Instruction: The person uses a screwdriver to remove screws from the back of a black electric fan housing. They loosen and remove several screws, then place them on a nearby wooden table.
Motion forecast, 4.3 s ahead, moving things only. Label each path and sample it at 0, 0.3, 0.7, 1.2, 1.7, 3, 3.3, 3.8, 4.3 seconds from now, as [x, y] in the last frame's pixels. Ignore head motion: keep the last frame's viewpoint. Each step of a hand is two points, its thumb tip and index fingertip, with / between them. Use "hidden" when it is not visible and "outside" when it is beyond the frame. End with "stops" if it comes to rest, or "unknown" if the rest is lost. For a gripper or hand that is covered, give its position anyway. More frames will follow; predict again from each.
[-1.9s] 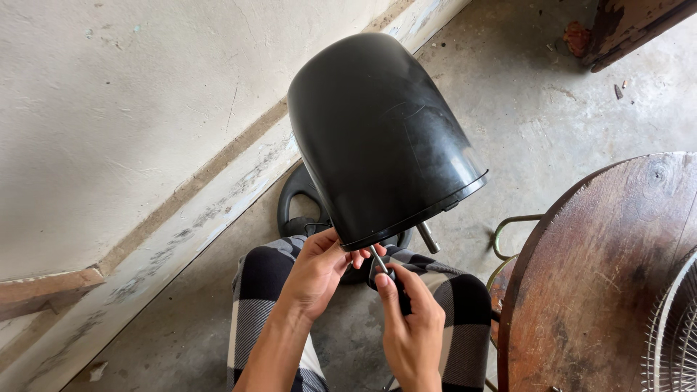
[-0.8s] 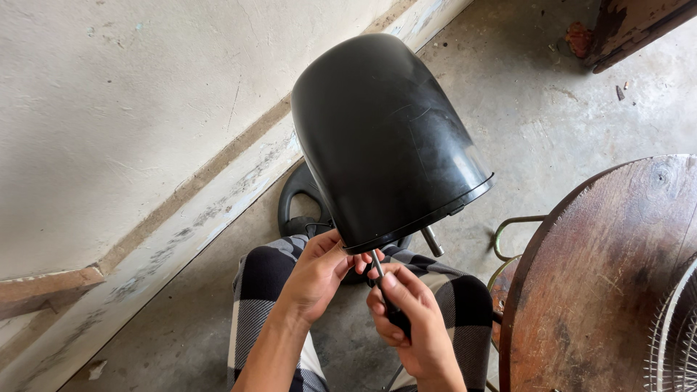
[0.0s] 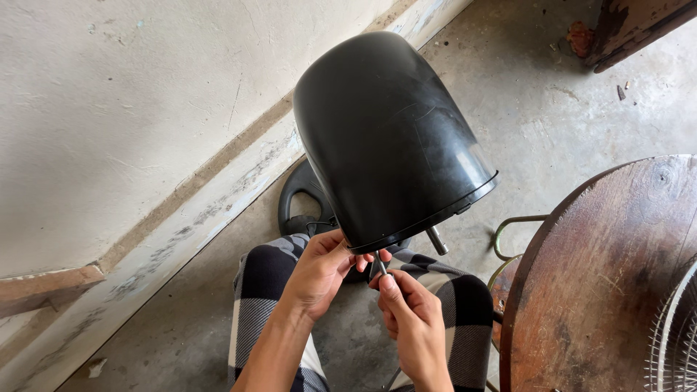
black-handled screwdriver: [389, 281] [386, 281] [385, 281] [393, 280] [390, 281] [429, 268] [471, 264] [490, 223] [500, 231]
left hand: [360, 234]/[372, 247] [358, 234]/[368, 248] [357, 234]/[369, 246] [361, 235]/[372, 249] [362, 234]/[373, 247] [363, 236]/[361, 229] [347, 234]/[340, 216] [349, 227]/[344, 157] [347, 226]/[343, 164]
right hand: [387, 277]/[372, 281] [395, 273]/[375, 291] [398, 263]/[383, 294] [387, 277]/[384, 269] [398, 269]/[375, 285] [436, 263]/[422, 253] [449, 254]/[462, 230] [460, 208]/[483, 177] [462, 205]/[482, 174]

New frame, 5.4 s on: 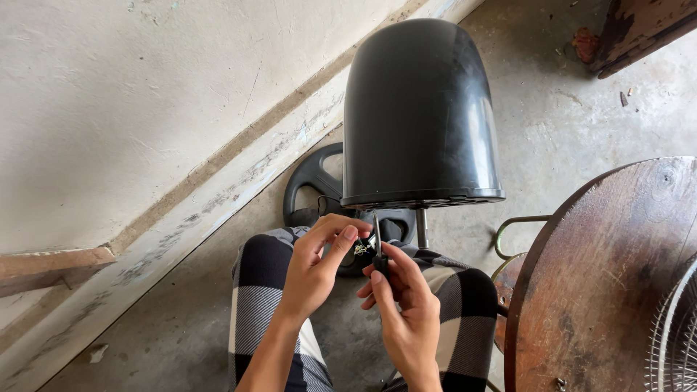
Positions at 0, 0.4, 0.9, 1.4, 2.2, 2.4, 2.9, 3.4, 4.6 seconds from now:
black-handled screwdriver: [380, 259] [375, 263] [370, 263] [376, 260] [382, 265] [386, 264] [405, 267] stops
left hand: [351, 230]/[364, 229] [353, 229]/[363, 229] [347, 211]/[360, 211] [358, 208]/[367, 208] [363, 210]/[370, 214] [363, 212]/[369, 216] [374, 221]/[376, 222] stops
right hand: [377, 275]/[383, 245] [374, 278]/[378, 247] [367, 278]/[375, 247] [374, 271]/[379, 249] [387, 269]/[380, 249] [389, 270]/[388, 259] [398, 275]/[411, 257] [397, 277]/[407, 261] [404, 275]/[404, 264]

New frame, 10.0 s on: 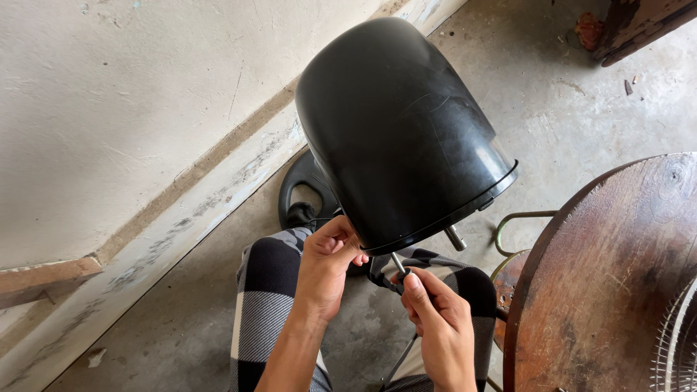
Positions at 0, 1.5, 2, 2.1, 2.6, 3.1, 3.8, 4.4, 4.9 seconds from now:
black-handled screwdriver: [405, 277] [390, 280] [390, 280] [390, 280] [391, 281] [390, 283] [387, 279] stops
right hand: [413, 277]/[396, 276] [387, 287]/[389, 274] [392, 286]/[389, 279] [393, 286]/[389, 280] [399, 281]/[385, 281] [394, 280]/[382, 279] [388, 284]/[378, 281] [393, 280]/[372, 289] [397, 278]/[373, 292]

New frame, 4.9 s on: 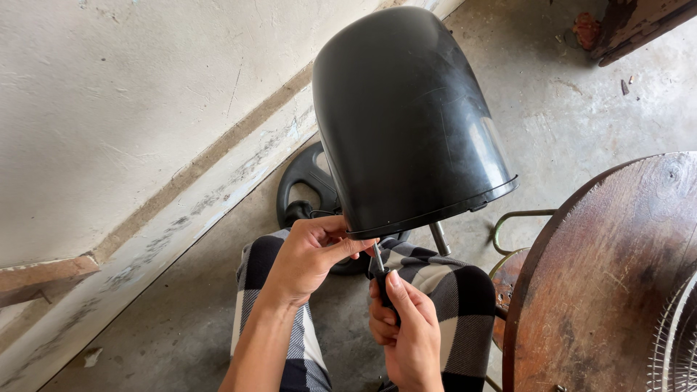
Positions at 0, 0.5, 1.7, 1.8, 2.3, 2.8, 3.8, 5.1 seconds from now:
black-handled screwdriver: [383, 280] [383, 280] [383, 280] [385, 280] [382, 272] [382, 272] [385, 279] [397, 273]
left hand: [368, 241]/[374, 236] [370, 241]/[374, 235] [371, 242]/[375, 237] [370, 242]/[374, 237] [351, 227]/[368, 231] [362, 219]/[376, 233] stops
right hand: [396, 275]/[372, 289] [400, 272]/[376, 297] [399, 270]/[370, 293] [401, 275]/[378, 279] [384, 280]/[374, 271] [390, 276]/[372, 270] [403, 267]/[374, 284] [395, 273]/[395, 260]

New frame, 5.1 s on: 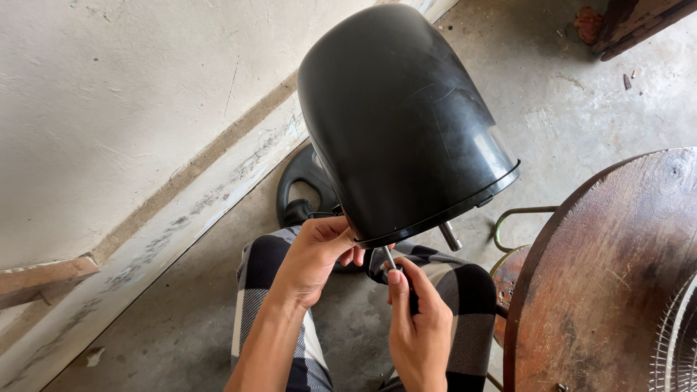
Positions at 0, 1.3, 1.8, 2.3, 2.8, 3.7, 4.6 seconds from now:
black electric fan with motor housing: [401, 123] [405, 123] [396, 122] [402, 132] [410, 127] [406, 141] [416, 163]
black-handled screwdriver: [397, 273] [392, 279] [388, 267] [488, 276] [510, 216] [503, 217] [519, 353]
left hand: [363, 225]/[374, 241] [365, 221]/[376, 238] [359, 226]/[369, 230] [388, 247]/[365, 183] [369, 225]/[378, 139] [359, 228]/[372, 137] [375, 351]/[363, 307]
right hand: [395, 274]/[396, 261] [406, 261]/[380, 284] [391, 262]/[374, 265] [499, 265]/[484, 259] [475, 195]/[497, 157] [465, 205]/[485, 172] [493, 335]/[513, 307]

